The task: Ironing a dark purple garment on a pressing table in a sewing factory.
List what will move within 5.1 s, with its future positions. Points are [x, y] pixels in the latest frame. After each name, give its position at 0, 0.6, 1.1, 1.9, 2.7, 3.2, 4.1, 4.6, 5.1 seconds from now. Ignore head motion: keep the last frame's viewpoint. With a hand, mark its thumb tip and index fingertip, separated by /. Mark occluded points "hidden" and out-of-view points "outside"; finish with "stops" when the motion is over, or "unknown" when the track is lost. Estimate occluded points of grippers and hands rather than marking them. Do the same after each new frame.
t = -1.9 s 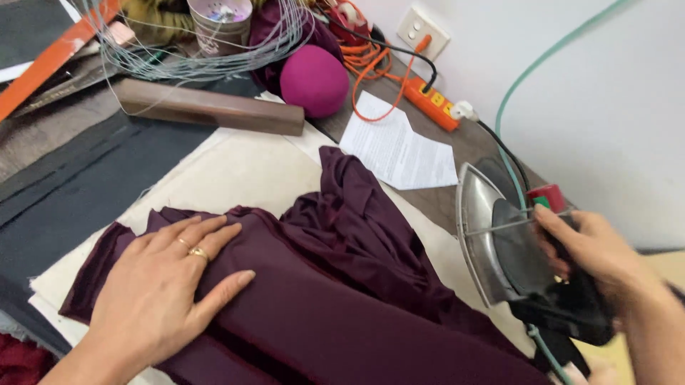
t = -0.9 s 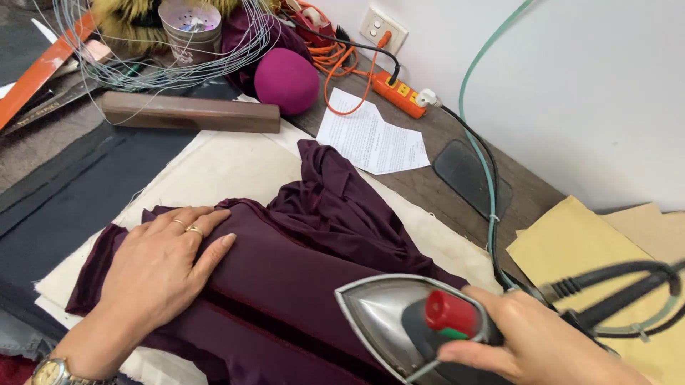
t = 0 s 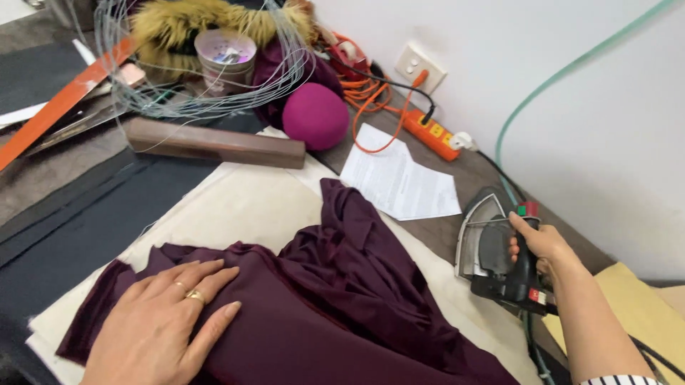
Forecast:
dark purple garment: [300, 310] [312, 348] [324, 344] [329, 347] [336, 370] outside [344, 371] [347, 381] [341, 375]
left hand: [235, 309]/[235, 266] [137, 303]/[168, 269] [95, 318]/[112, 312] [163, 244]/[170, 248] [99, 346]/[83, 375] [116, 330]/[102, 362] [164, 243]/[153, 251] [125, 281]/[150, 333] [83, 308]/[71, 328]
right hand: [507, 214]/[516, 234] outside/[428, 358] [452, 381]/[446, 379] [459, 350]/[455, 334] outside outside outside outside outside

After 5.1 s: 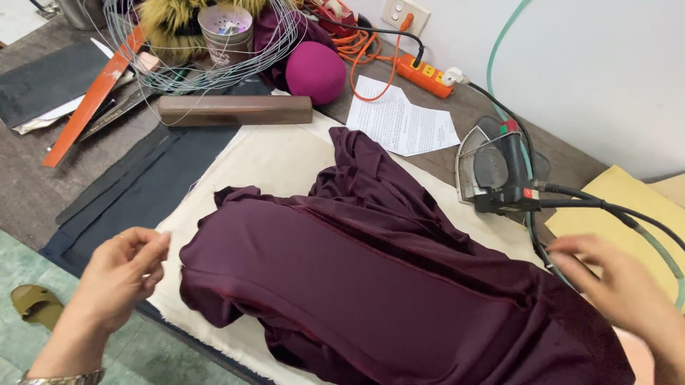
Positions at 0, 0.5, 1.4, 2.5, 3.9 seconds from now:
steam iron with black handle: [497, 167] [494, 165] [525, 188] [345, 283] [499, 174]
dark purple garment: [375, 278] [353, 256] [344, 259] [297, 311] [333, 254]
left hand: [166, 234]/[161, 250] [185, 243]/[182, 260] [188, 239]/[187, 263] [80, 350]/[95, 352] [205, 254]/[208, 270]
right hand: [558, 262]/[549, 254] [510, 159]/[514, 171] [560, 151]/[586, 188] [318, 274]/[379, 257] [532, 243]/[517, 221]

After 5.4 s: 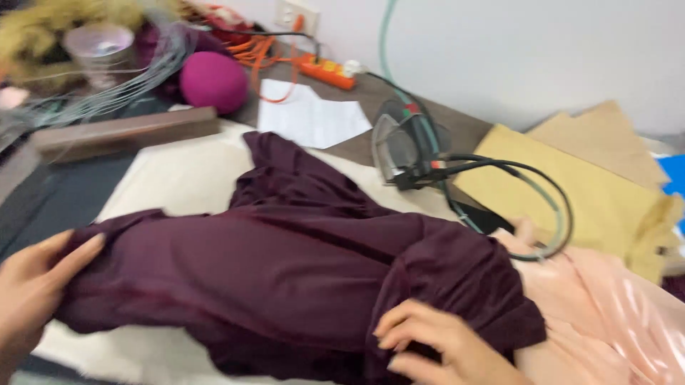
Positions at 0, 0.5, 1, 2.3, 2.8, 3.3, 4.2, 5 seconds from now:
right hand: [400, 333]/[398, 333] [529, 316]/[514, 287] [551, 262]/[548, 264] [520, 268]/[506, 271] [642, 260]/[633, 261] [510, 247]/[499, 243] [531, 276]/[531, 285] [510, 347]/[510, 342]

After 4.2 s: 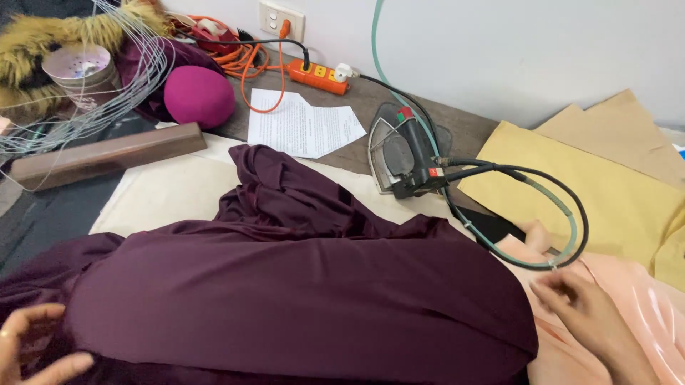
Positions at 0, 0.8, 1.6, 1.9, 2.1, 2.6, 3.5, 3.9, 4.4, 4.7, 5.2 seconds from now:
dark purple garment: [294, 289] [282, 294] [285, 298] [284, 305] [283, 306] [286, 302] [288, 299] [292, 297] stops
left hand: [87, 362]/[61, 313] [63, 337]/[63, 329] unknown
right hand: [536, 286]/[537, 296] [514, 367]/[513, 361] [559, 377]/[561, 372] outside [521, 371]/[523, 384] [498, 264]/[488, 250] [571, 263]/[598, 298] [523, 269]/[531, 287] [528, 275]/[517, 275] [521, 281]/[513, 275] [523, 273]/[521, 272]

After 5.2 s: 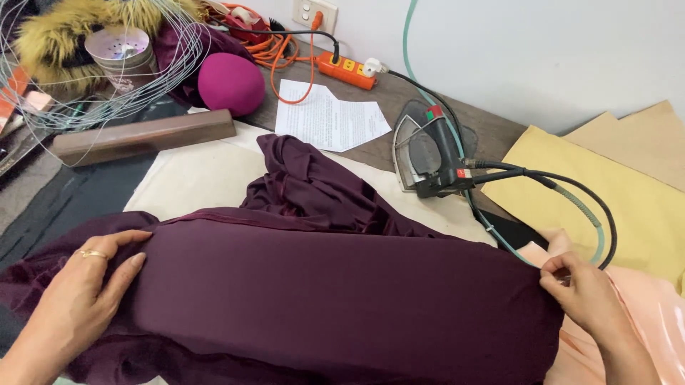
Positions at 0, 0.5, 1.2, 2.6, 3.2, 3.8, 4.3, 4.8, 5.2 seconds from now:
steam iron with black handle: [430, 152] [430, 152] [430, 152] [430, 152] [432, 155] [517, 215] [455, 307] [281, 302] [411, 333]
dark purple garment: [316, 289] [351, 281] [312, 285] [297, 275] stops
left hand: [140, 261]/[147, 236] [338, 306]/[339, 253] [216, 248]/[198, 204] [261, 245]/[245, 219] [264, 244]/[246, 219] [253, 245]/[244, 220] [170, 245]/[173, 224] [150, 238]/[176, 226] [148, 238]/[177, 228]
right hand: [549, 281]/[546, 280] [424, 287]/[423, 245] [539, 266]/[540, 246] [463, 234]/[457, 218] [430, 120]/[432, 137] [541, 177]/[590, 226] [451, 293]/[492, 305] [232, 319]/[324, 291] [403, 357]/[439, 333]

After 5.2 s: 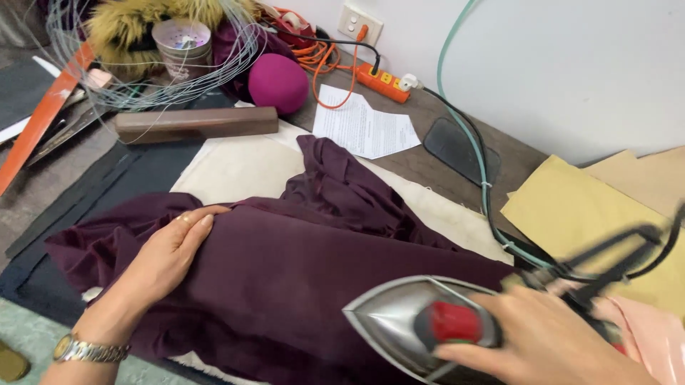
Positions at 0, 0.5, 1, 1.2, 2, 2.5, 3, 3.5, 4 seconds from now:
steam iron with black handle: [444, 334] [583, 349] [512, 213] [476, 179] [458, 168] stops
dark purple garment: [294, 273] [294, 273] [294, 273] [294, 273] [344, 278] [355, 287] [362, 284] [355, 276] [355, 280]
left hand: [209, 218]/[230, 212] [250, 222]/[257, 202] [261, 227]/[257, 206] [262, 228]/[256, 209] [194, 234]/[198, 217] [175, 225]/[174, 220] [157, 147]/[151, 147] [175, 220]/[167, 218] [144, 218]/[117, 256]
right hand: [438, 354]/[471, 336] [601, 323]/[638, 361] [508, 157]/[538, 183] [474, 143]/[487, 163] [558, 319]/[546, 306] [592, 327]/[587, 328] [615, 272]/[615, 272] [574, 291]/[552, 296] [587, 300]/[599, 345]

